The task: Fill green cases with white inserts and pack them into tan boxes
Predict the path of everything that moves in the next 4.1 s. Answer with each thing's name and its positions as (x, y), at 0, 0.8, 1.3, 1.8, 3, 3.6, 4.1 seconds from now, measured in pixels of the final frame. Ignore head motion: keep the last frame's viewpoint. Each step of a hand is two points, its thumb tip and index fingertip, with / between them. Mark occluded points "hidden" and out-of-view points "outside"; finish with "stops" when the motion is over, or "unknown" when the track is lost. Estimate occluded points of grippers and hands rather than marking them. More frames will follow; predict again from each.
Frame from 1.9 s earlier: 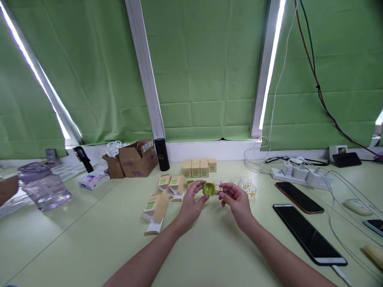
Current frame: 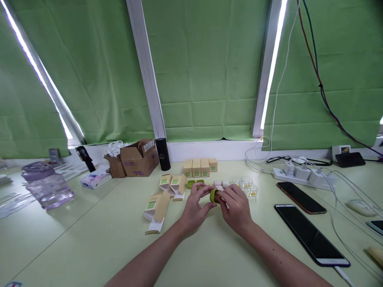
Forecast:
left hand: (214, 204)/(215, 190) (213, 200)/(211, 185) (209, 193)/(211, 193) (211, 193)/(211, 196) (210, 193)/(209, 196) (210, 192)/(209, 196) (206, 190)/(207, 193)
right hand: (219, 195)/(215, 197) (219, 200)/(214, 185) (220, 199)/(216, 186) (220, 200)/(214, 188) (220, 200)/(215, 187) stops

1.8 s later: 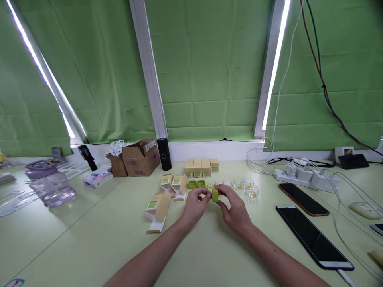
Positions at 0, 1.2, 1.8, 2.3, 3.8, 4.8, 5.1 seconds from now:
green case: (215, 195) (215, 194) (216, 194) (217, 192) (213, 192) (219, 188) (215, 195)
left hand: (212, 193)/(212, 196) (211, 193)/(211, 196) (211, 192)/(210, 196) (207, 190)/(208, 193) (210, 198)/(213, 186) (208, 199)/(212, 184) (208, 201)/(219, 192)
right hand: (221, 200)/(215, 188) (221, 200)/(216, 187) (221, 200)/(216, 187) (220, 199)/(218, 186) (221, 200)/(212, 193) (225, 188)/(221, 192) (221, 191)/(218, 198)

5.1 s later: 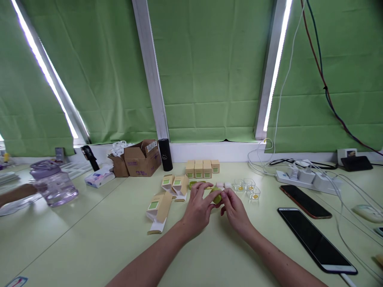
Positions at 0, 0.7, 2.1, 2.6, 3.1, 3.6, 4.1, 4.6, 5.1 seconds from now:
green case: (217, 196) (205, 188) (206, 189) (206, 189) (209, 191) (211, 194) (212, 195) (212, 191) (211, 195)
small gold metal loop: hidden (198, 191) (200, 190) (199, 190) (202, 191) (205, 194) (206, 195) (206, 194) hidden
left hand: (210, 202)/(221, 193) (209, 196)/(205, 183) (210, 196)/(205, 183) (209, 195)/(204, 183) (210, 200)/(209, 185) (212, 202)/(212, 187) (212, 203)/(211, 189) (216, 196)/(213, 186) (211, 190)/(217, 195)
right hand: (223, 192)/(219, 199) (225, 196)/(221, 189) (220, 193)/(222, 187) (219, 193)/(219, 185) (218, 191)/(216, 187) (217, 192)/(214, 188) (217, 191)/(213, 190) (218, 190)/(214, 193) (218, 200)/(213, 188)

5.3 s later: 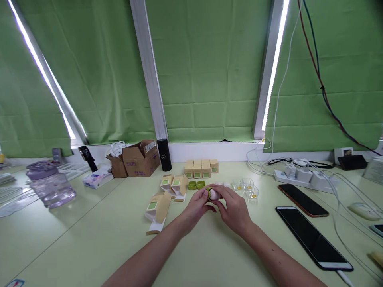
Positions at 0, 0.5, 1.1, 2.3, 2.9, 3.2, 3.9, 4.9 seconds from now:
green case: (210, 195) (209, 192) (207, 191) (207, 193) (207, 193) (207, 193) (207, 193) (215, 188)
left hand: (210, 190)/(216, 189) (212, 193)/(214, 182) (213, 192)/(213, 182) (215, 195)/(215, 184) (216, 194)/(215, 184) (215, 193)/(215, 184) (215, 193)/(213, 182) (207, 197)/(210, 182)
right hand: (218, 199)/(212, 189) (218, 200)/(211, 190) (217, 200)/(208, 189) (216, 201)/(209, 191) (216, 200)/(208, 191) (216, 199)/(208, 191) (215, 202)/(210, 187) (220, 187)/(220, 186)

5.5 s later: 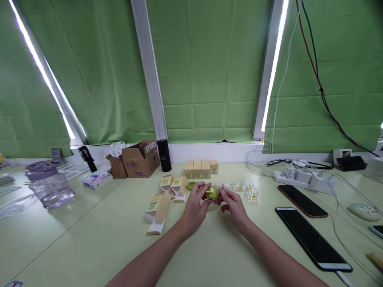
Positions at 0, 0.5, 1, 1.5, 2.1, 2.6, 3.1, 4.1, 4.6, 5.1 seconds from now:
green case: (212, 193) (202, 185) (200, 183) (198, 182) (199, 182) (204, 185) (208, 189) (209, 193) (210, 192) (213, 190)
small gold metal loop: (208, 193) hidden hidden hidden hidden hidden (205, 186) (206, 191) (208, 188) (212, 184)
white insert: (219, 194) (207, 187) (205, 186) (203, 185) (204, 185) (208, 189) (211, 193) hidden hidden hidden
clear plastic cover with yellow mark: (253, 195) (248, 192) (223, 199) (221, 202) (220, 190) (215, 194) (214, 194) (212, 201) (212, 200) (214, 197)
left hand: (211, 198)/(212, 184) (206, 186)/(206, 188) (205, 185)/(204, 188) (201, 183)/(200, 192) (201, 183)/(201, 191) (207, 187)/(207, 190) (211, 190)/(210, 188) (214, 199)/(210, 191) (215, 196)/(210, 187) (216, 198)/(209, 186)
right hand: (220, 190)/(218, 199) (247, 188)/(251, 190) (225, 202)/(225, 203) (226, 208)/(222, 197) (226, 187)/(219, 185) (216, 196)/(216, 186) (217, 195)/(216, 188) (212, 203)/(212, 189) (213, 200)/(214, 188) (217, 195)/(217, 185)

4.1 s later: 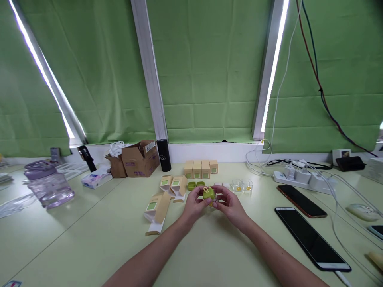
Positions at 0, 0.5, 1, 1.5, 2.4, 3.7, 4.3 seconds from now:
green case: (209, 193) (210, 191) (213, 190) (214, 191) (219, 186) (212, 198) (214, 198)
small gold metal loop: (206, 191) (208, 188) (211, 184) (212, 184) (219, 181) hidden hidden
clear plastic cover with yellow mark: (212, 201) (212, 199) (213, 197) (214, 197) (219, 192) (212, 205) (213, 205)
left hand: (214, 199)/(209, 191) (214, 196)/(209, 187) (216, 198)/(209, 186) (213, 197)/(211, 188) (208, 192)/(207, 185) (183, 176)/(182, 173) (168, 200)/(160, 189)
right hand: (211, 203)/(211, 189) (213, 200)/(213, 187) (216, 195)/(217, 185) (216, 193)/(216, 187) (225, 187)/(223, 183) (216, 207)/(213, 193) (216, 199)/(216, 188)

